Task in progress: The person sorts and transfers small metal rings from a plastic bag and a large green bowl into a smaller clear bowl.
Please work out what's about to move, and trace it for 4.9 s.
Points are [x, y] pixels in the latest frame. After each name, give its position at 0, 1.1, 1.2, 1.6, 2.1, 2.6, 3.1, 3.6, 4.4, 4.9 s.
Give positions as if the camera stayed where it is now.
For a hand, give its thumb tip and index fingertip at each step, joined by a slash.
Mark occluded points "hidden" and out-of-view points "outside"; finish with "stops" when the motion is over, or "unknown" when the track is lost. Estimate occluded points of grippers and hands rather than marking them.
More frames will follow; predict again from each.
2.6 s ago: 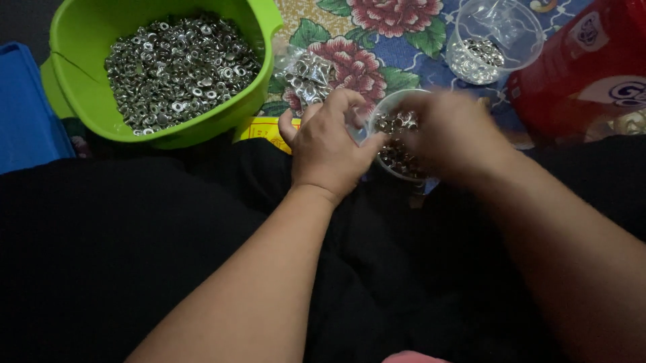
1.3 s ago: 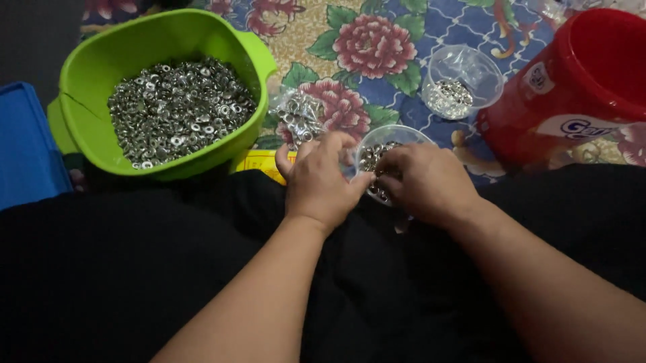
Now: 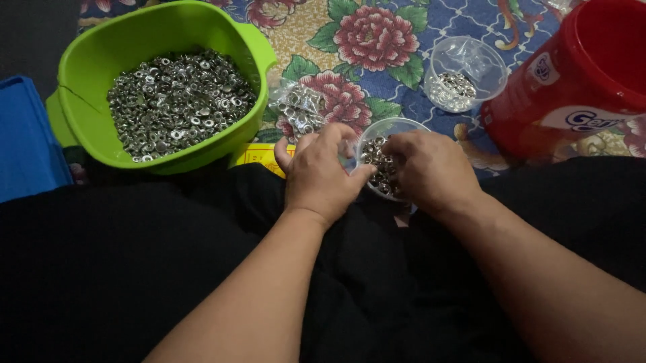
left hand: [371, 172]/[353, 141] [365, 167]/[350, 138] [366, 168]/[351, 139] [357, 163]/[347, 129] [363, 161]/[349, 134] [361, 161]/[348, 134] [362, 162]/[345, 131] [371, 163]/[346, 133] [360, 160]/[346, 130] [358, 158]/[347, 130]
right hand: [399, 158]/[387, 153] [380, 167]/[374, 158] [383, 162]/[377, 152] [354, 150]/[353, 141] [387, 162]/[379, 154] [375, 161]/[375, 152] [364, 134]/[365, 132] [357, 138]/[357, 140] [384, 157]/[375, 151] [361, 138]/[355, 132]

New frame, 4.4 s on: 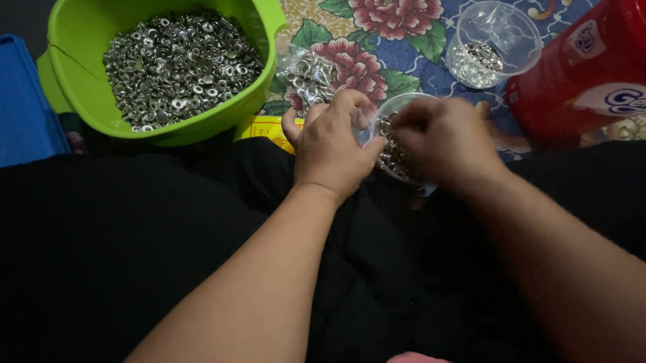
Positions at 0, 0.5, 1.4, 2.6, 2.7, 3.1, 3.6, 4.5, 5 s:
clear zip bag of metal rings: [361, 128] [363, 128] [363, 125] [368, 129] [363, 127] [365, 131] [364, 133] [378, 130] [358, 105]
left hand: [378, 140]/[365, 107] [375, 137]/[366, 107] [380, 138]/[367, 110] [376, 141]/[364, 107] [378, 141]/[364, 108] [382, 144]/[365, 111] [358, 142]/[357, 84] [385, 144]/[388, 133] [339, 84]/[346, 84]
right hand: [404, 137]/[394, 131] [383, 114]/[377, 107] [398, 157]/[397, 134] [397, 119]/[388, 106] [395, 149]/[396, 133] [384, 120]/[393, 115] [369, 145]/[372, 142] [411, 96]/[406, 92] [408, 84]/[398, 83]

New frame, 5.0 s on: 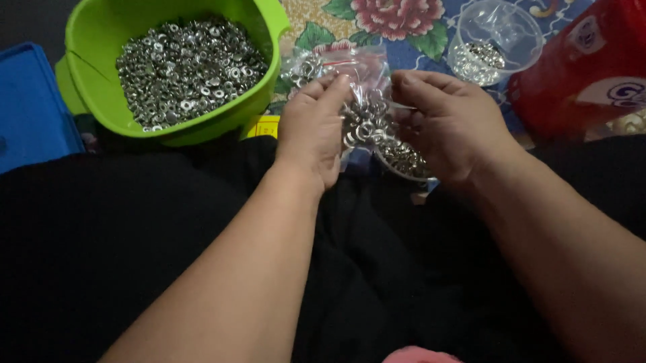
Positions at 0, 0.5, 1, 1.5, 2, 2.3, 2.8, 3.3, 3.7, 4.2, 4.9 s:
clear zip bag of metal rings: [359, 101] [375, 118] [372, 126] [377, 136] [362, 99] [328, 66] stops
left hand: [340, 80]/[347, 80] [375, 87]/[378, 92] [372, 91]/[377, 98] [375, 107]/[380, 113] [344, 74]/[354, 82] [324, 107]/[316, 83] [320, 115]/[325, 115] [315, 127]/[313, 136] [312, 124]/[303, 124] [312, 121]/[300, 137] [293, 132]/[296, 142]
right hand: [410, 79]/[399, 78] [406, 80]/[395, 86] [402, 91]/[395, 96] [395, 103]/[390, 108] [408, 90]/[409, 74] [403, 114]/[399, 97] [382, 138]/[378, 122] [380, 138]/[378, 126] [379, 146]/[379, 134] stops

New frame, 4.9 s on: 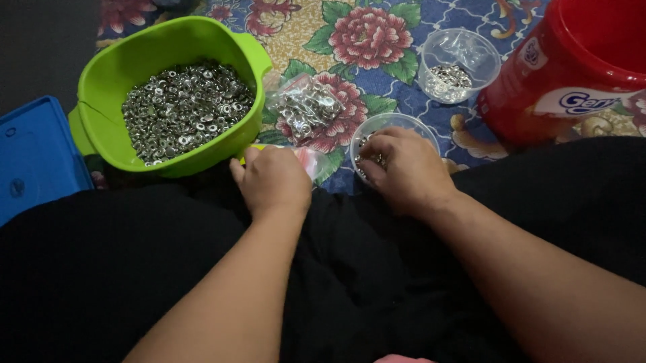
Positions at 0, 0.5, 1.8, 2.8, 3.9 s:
empty clear zip bag: [307, 161] [307, 161] [313, 162] [343, 153] [343, 152]
left hand: [285, 162]/[289, 170] [291, 162]/[289, 171] [294, 159]/[292, 165] [345, 158]/[343, 158] [357, 156]/[354, 158]

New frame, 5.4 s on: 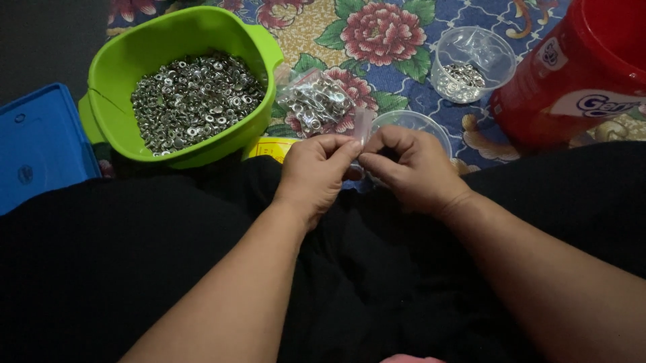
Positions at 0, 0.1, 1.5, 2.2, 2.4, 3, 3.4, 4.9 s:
empty clear zip bag: [360, 144] [361, 143] [352, 148] [361, 151] [358, 159] [347, 153] [347, 155] [349, 143]
left hand: [359, 147]/[363, 146] [359, 151]/[363, 151] [356, 163]/[353, 170] [357, 174]/[356, 103] [349, 160]/[356, 139] [335, 155]/[341, 155] [331, 148]/[336, 157] [343, 127]/[346, 119]
right hand: [364, 161]/[368, 162] [364, 163]/[368, 164] [373, 156]/[359, 150] [362, 166]/[362, 144] [360, 159]/[354, 146] [384, 146]/[359, 151] [378, 147]/[357, 153] [353, 160]/[355, 160]

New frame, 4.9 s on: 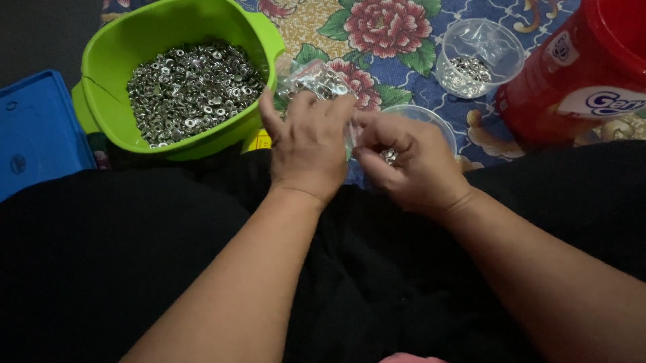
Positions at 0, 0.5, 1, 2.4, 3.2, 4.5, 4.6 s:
empty clear zip bag: [351, 137] [350, 146] [348, 141] [357, 149] [356, 150] [351, 159] [351, 158]
left hand: [344, 120]/[348, 111] [354, 144]/[351, 133] [332, 113]/[329, 110] [358, 164]/[352, 142] [356, 165]/[350, 145] [351, 159]/[346, 142] [348, 162]/[345, 143]
right hand: [356, 154]/[358, 155] [366, 169]/[356, 165] [365, 170]/[341, 131] [388, 157]/[382, 152] [388, 124]/[392, 112] [354, 162]/[345, 150] [345, 163]/[344, 148]

